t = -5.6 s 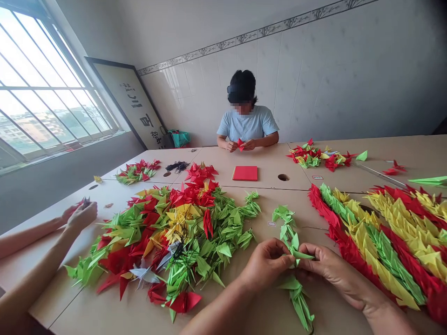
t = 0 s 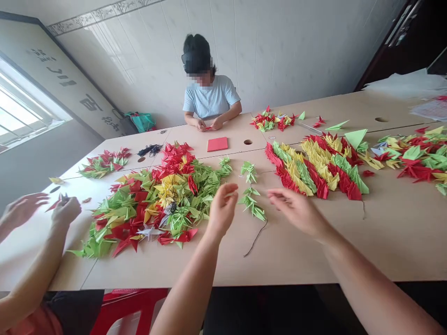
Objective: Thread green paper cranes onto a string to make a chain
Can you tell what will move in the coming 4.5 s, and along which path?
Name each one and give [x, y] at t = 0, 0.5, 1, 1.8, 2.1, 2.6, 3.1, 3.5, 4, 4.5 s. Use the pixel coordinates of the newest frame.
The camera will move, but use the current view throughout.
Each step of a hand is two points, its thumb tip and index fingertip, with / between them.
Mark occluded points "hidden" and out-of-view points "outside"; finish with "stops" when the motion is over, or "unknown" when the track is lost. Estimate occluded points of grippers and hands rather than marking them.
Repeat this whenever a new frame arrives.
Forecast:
left hand: [235, 193]/[233, 187] [251, 194]/[251, 193] [251, 193]/[250, 196] [246, 201]/[248, 195] [248, 200]/[247, 194] [253, 201]/[249, 198] [256, 197]/[252, 195] [258, 194]/[253, 196] stops
right hand: [270, 199]/[267, 192] [254, 193]/[254, 193] [253, 192]/[255, 195] [255, 195]/[257, 196] [255, 194]/[257, 198] [254, 198]/[261, 201] [254, 197]/[259, 200] stops

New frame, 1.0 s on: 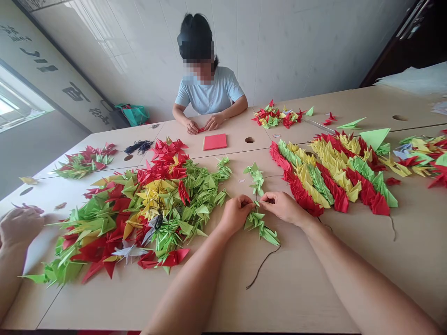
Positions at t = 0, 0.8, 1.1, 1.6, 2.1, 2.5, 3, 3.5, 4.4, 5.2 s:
left hand: [255, 205]/[254, 209] [248, 215]/[251, 207] [251, 214]/[250, 206] [257, 216]/[252, 211] [262, 213]/[256, 208] [265, 210]/[257, 210] [263, 206]/[257, 209] [264, 208]/[258, 209] stops
right hand: [257, 203]/[259, 206] [259, 207]/[261, 209] [259, 206]/[261, 210] [259, 212]/[266, 215] [260, 211]/[265, 214] [259, 209]/[260, 211] stops

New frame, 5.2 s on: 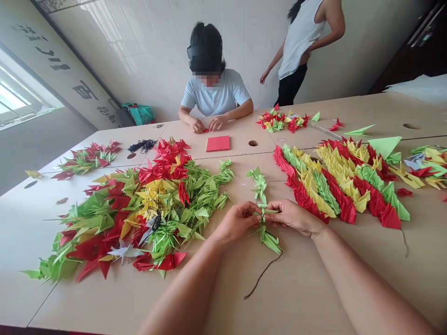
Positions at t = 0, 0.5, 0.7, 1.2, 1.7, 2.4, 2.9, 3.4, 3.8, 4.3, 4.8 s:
left hand: [266, 217]/[262, 215] [265, 213]/[260, 217] [261, 207]/[261, 215] [264, 213]/[259, 215] [263, 209]/[259, 213] [262, 209]/[255, 212] [260, 216]/[257, 211] [258, 216]/[256, 210] [261, 210]/[257, 211] [262, 210]/[256, 210] [258, 217]/[256, 210]
right hand: [263, 217]/[263, 218] [262, 217]/[262, 218] [262, 214]/[262, 215] [262, 216]/[260, 215] [261, 214]/[261, 215] [260, 213]/[260, 213] [260, 213]/[261, 214] [264, 215]/[259, 207] [267, 216]/[262, 213] [267, 215]/[263, 215] [266, 217]/[266, 218]

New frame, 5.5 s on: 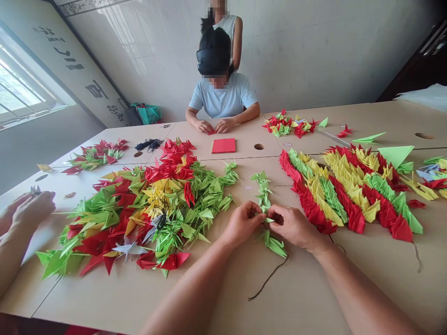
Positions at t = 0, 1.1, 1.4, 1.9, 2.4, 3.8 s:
left hand: [267, 215]/[262, 215] [268, 218]/[264, 217] [268, 216]/[262, 215] [270, 220]/[262, 212] [265, 214]/[258, 207] [249, 214]/[255, 212]
right hand: [273, 222]/[271, 222] [267, 217]/[268, 220] [267, 216]/[269, 220] [267, 215]/[274, 223] [270, 208]/[273, 217] [271, 229]/[274, 220]

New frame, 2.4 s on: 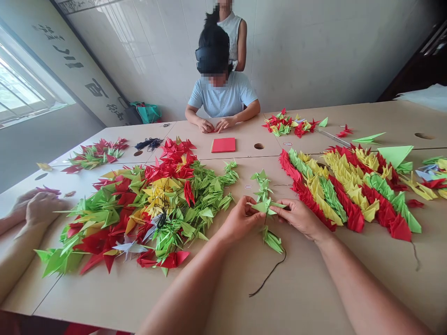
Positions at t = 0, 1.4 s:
left hand: [265, 213]/[258, 206] [249, 213]/[255, 211]
right hand: [270, 207]/[273, 216] [270, 228]/[274, 219]

